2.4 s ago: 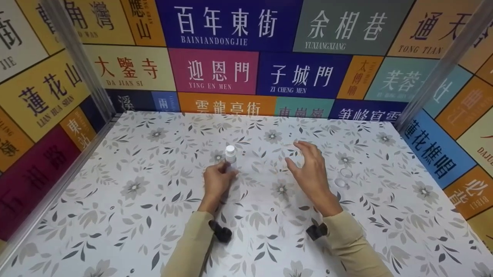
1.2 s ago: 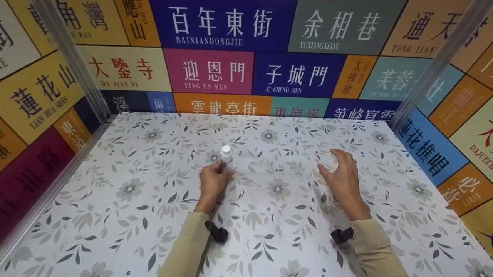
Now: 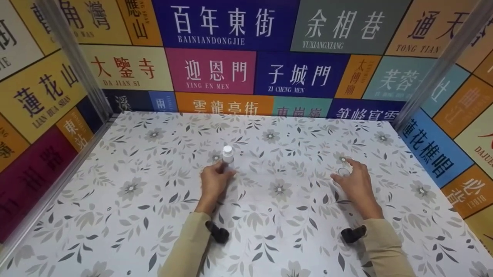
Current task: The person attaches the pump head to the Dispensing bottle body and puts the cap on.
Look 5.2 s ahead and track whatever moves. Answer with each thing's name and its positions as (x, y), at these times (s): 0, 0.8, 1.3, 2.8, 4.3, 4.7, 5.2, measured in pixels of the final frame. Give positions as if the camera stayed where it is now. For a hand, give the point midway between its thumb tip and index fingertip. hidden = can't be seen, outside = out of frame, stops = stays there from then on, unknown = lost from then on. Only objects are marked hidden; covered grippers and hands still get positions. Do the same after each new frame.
clear plastic bottle cap: (342, 175) (342, 175) (341, 176) (338, 172) (320, 159) (314, 156) (304, 155)
right hand: (344, 164) (344, 170) (342, 173) (341, 167) (324, 157) (317, 154) (307, 149)

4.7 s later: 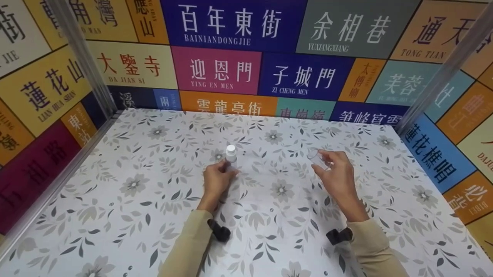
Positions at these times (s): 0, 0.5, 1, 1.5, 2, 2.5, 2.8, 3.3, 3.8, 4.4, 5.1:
clear plastic bottle cap: (317, 158) (308, 156) (291, 150) (275, 144) (257, 141) (244, 140) (238, 141) (233, 141) (231, 144) (230, 148) (229, 151)
right hand: (320, 155) (310, 150) (295, 147) (278, 142) (262, 138) (253, 135) (246, 135) (238, 134) (236, 136) (235, 140) (236, 146)

